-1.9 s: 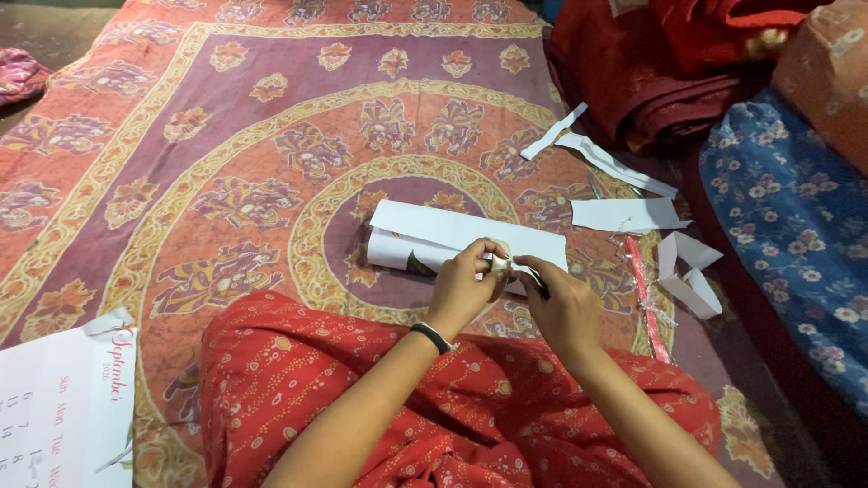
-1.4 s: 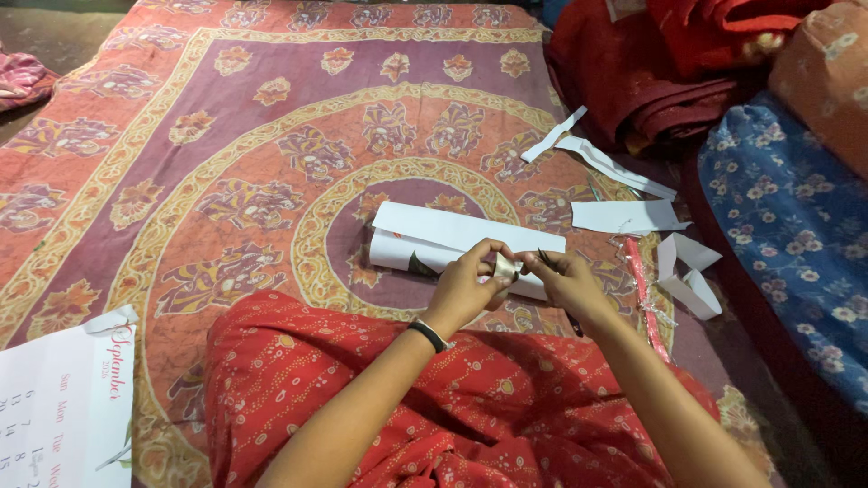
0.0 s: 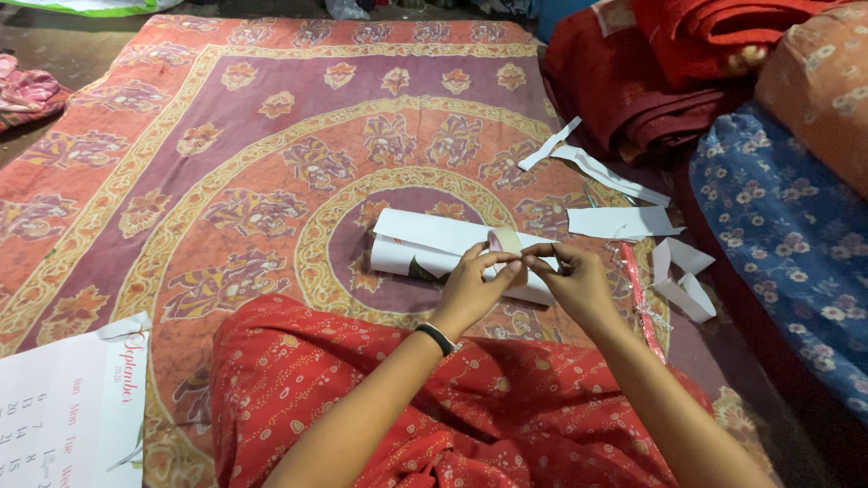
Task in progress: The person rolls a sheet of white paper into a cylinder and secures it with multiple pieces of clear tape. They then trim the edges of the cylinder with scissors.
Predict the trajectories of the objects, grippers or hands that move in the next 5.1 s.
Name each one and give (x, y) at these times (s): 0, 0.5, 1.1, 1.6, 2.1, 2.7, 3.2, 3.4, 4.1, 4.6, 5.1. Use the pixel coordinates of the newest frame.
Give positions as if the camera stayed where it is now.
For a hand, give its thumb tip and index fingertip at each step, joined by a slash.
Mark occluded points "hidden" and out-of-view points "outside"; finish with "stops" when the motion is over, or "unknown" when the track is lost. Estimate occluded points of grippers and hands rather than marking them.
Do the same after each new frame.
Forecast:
roll of clear tape: (506, 249) (523, 297) (489, 275) (480, 290) (485, 293) (486, 314) (486, 314) (484, 312) (538, 272) hidden hidden
blue-handled thread snips: (563, 266) (565, 266) (578, 249) (559, 266) (540, 284) (532, 282) (530, 281) (529, 280) (561, 265) (587, 286) (577, 308)
left hand: (518, 268)/(514, 261) (519, 260)/(520, 249) (498, 231)/(501, 232) (492, 239)/(492, 240) (488, 241)/(490, 243) (502, 259)/(501, 263) (505, 262)/(504, 264) (499, 254)/(499, 259) (464, 241)/(470, 243) (458, 259)/(462, 261) (466, 253)/(469, 256)
right hand: (528, 262)/(527, 255) (533, 259)/(531, 241) (562, 261)/(577, 215) (538, 262)/(536, 241) (523, 285)/(517, 284) (513, 287)/(526, 301) (512, 285)/(535, 298) (515, 284)/(539, 299) (536, 282)/(550, 266) (583, 300)/(599, 291) (565, 302)/(576, 294)

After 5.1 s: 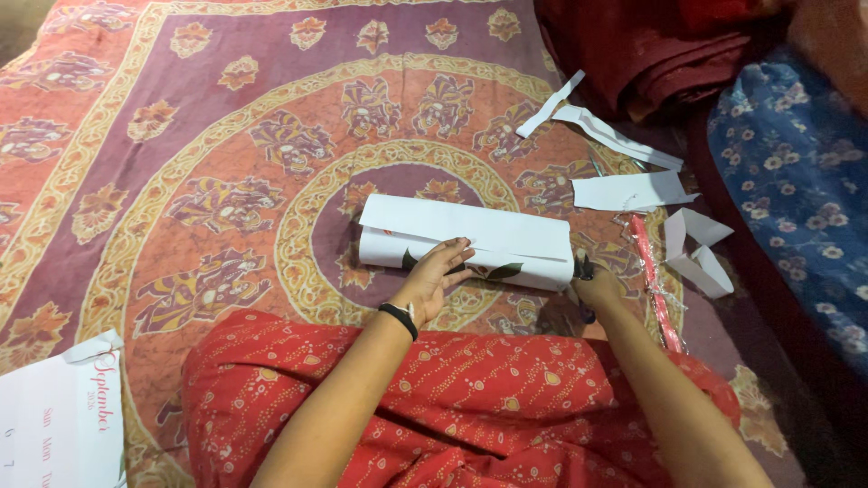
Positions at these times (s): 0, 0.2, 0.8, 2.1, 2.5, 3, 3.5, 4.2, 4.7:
left hand: (464, 244)/(468, 244) (480, 245)/(484, 246) (493, 264)/(486, 256) (464, 288)/(469, 237) (466, 284)/(470, 255) (465, 285)/(469, 260) (456, 279)/(473, 257) (464, 282)/(487, 268) (480, 312)/(493, 270)
right hand: (572, 280)/(583, 270) (572, 245)/(603, 229) (512, 248)/(492, 257) (497, 262)/(503, 260) (488, 269)/(496, 265) (485, 267)/(492, 264) (486, 269)/(490, 263) (483, 269)/(510, 259) (480, 261)/(509, 257)

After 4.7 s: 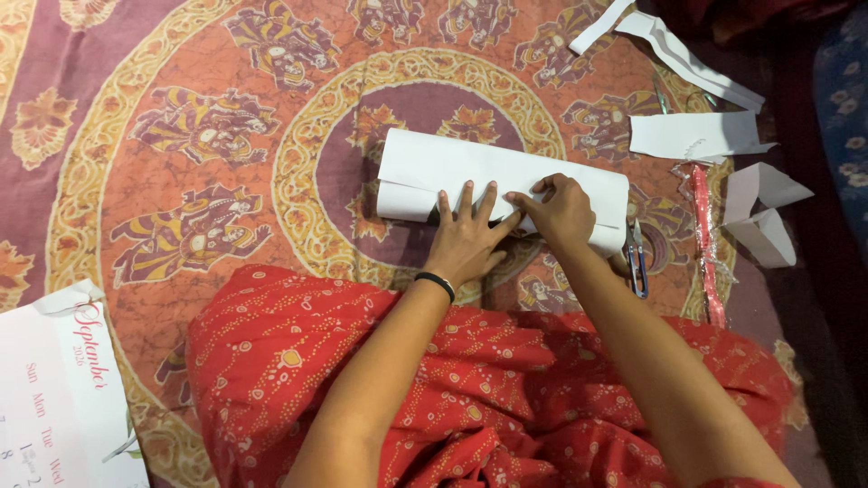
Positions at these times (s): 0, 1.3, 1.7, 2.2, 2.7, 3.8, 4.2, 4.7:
roll of clear tape: (647, 249) (686, 218) (599, 276) (601, 297) (584, 303) (529, 333) (532, 335) (544, 342)
blue-handled thread snips: (636, 260) (723, 226) (635, 285) (666, 293) (636, 311) (560, 335) (603, 321) (593, 303)
left hand: (500, 257)/(521, 211) (618, 270)/(615, 239) (593, 281)/(584, 234) (577, 286)/(554, 263) (572, 279)/(560, 254) (544, 228)/(487, 141) (545, 253)/(536, 181) (569, 259)/(566, 195)
right hand: (506, 199)/(540, 195) (712, 249)/(725, 202) (620, 311)/(639, 251) (602, 314)/(605, 284) (578, 328)/(583, 301) (516, 358)/(521, 338) (569, 345)/(560, 305) (594, 325)/(571, 292)

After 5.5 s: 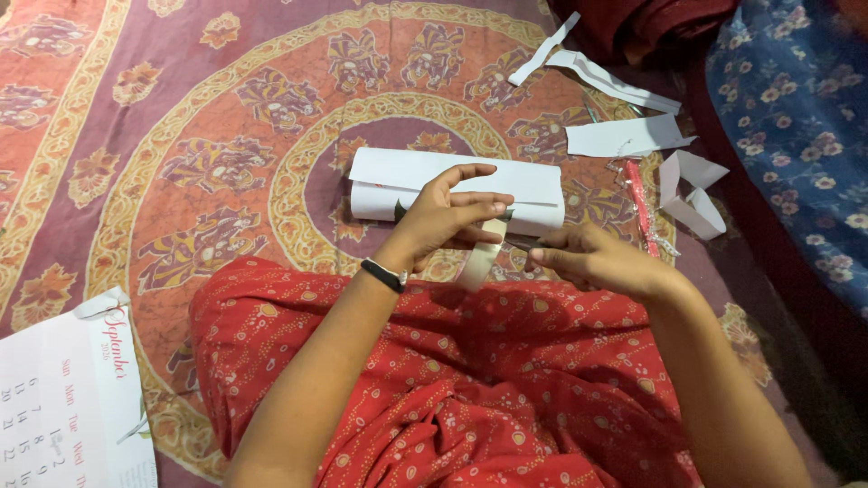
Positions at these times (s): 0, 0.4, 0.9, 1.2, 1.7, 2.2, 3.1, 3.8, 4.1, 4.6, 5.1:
roll of clear tape: (479, 260) (474, 275) (477, 275) (477, 279) (480, 280) (496, 236) (593, 226) stops
blue-handled thread snips: (536, 247) (526, 249) (532, 246) (531, 246) (525, 247) (555, 214) hidden hidden hidden hidden (556, 242)
left hand: (498, 204)/(493, 171) (505, 215)/(501, 179) (506, 217)/(502, 179) (510, 222)/(506, 183) (511, 214)/(507, 187) (427, 161)/(463, 168) (454, 207)/(457, 206) (449, 230)/(419, 180) (435, 218)/(415, 163) (390, 233)/(398, 175) (394, 213)/(411, 195)
right hand: (534, 256)/(533, 271) (526, 258)/(533, 277) (535, 255)/(541, 274) (534, 250)/(542, 275) (525, 248)/(555, 273) (506, 249)/(529, 219) (504, 186)/(495, 207) (456, 222)/(458, 233) (446, 203)/(450, 210) (451, 194)/(456, 197) (438, 201)/(442, 199)

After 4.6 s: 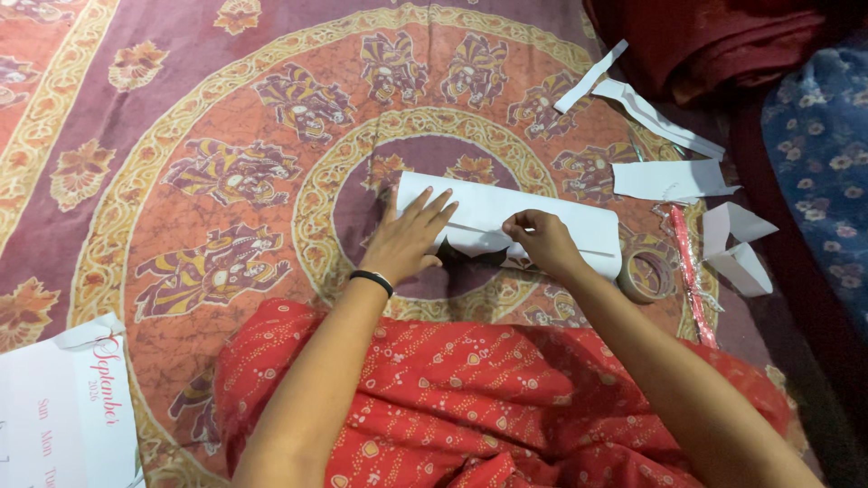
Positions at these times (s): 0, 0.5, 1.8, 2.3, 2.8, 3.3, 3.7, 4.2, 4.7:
blue-handled thread snips: hidden (621, 292) (621, 292) (621, 292) (621, 292) (621, 292) (621, 292) (632, 296) (634, 275)
left hand: (435, 263)/(453, 202) (438, 239)/(459, 221) (452, 244)/(478, 232) (447, 250)/(477, 227) (440, 264)/(478, 222) (438, 248)/(478, 225) (431, 261)/(447, 207) (535, 270)/(536, 217) (584, 271)/(603, 235)
right hand: (507, 227)/(509, 228) (490, 231)/(493, 229) (484, 233)/(497, 209) (486, 244)/(499, 212) (486, 230)/(502, 218) (480, 239)/(497, 222) (577, 210)/(578, 204) (609, 287)/(621, 270) (618, 290)/(619, 280)

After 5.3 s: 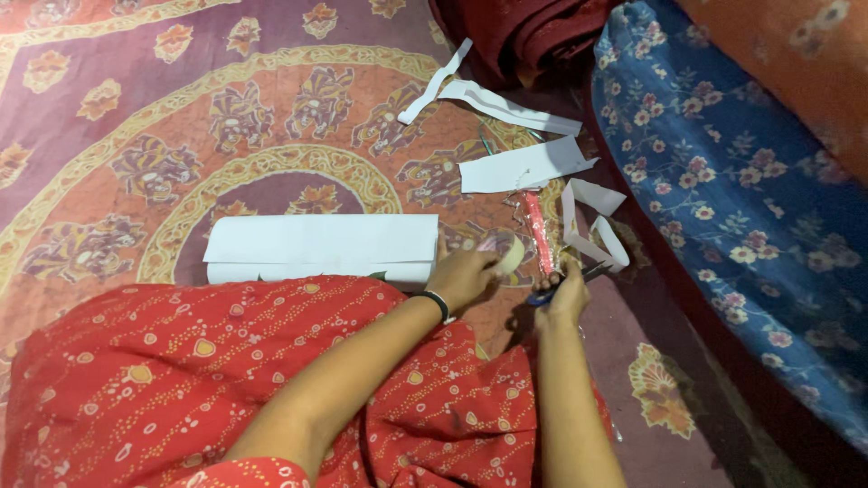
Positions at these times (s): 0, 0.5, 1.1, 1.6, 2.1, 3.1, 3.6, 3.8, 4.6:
roll of clear tape: (502, 253) (412, 214) (309, 205) (330, 225) (328, 235) (315, 237) (332, 247) (340, 249) (316, 254)
blue-handled thread snips: (563, 286) (461, 217) (268, 193) (304, 209) (319, 198) (219, 247) (247, 244) (305, 224) (237, 252)
left hand: (495, 272)/(495, 269) (411, 245)/(424, 231) (333, 236)/(342, 221) (339, 263)/(349, 239) (335, 269)/(351, 237) (348, 266)/(358, 229) (356, 262)/(370, 232) (353, 268)/(366, 233) (345, 247)/(317, 209)
right hand: (572, 255)/(563, 262) (468, 226)/(476, 204) (342, 207)/(350, 184) (380, 185)/(375, 190) (373, 213)/(383, 198) (334, 258)/(324, 229) (362, 249)/(344, 226) (369, 227)/(374, 222) (349, 242)/(335, 232)

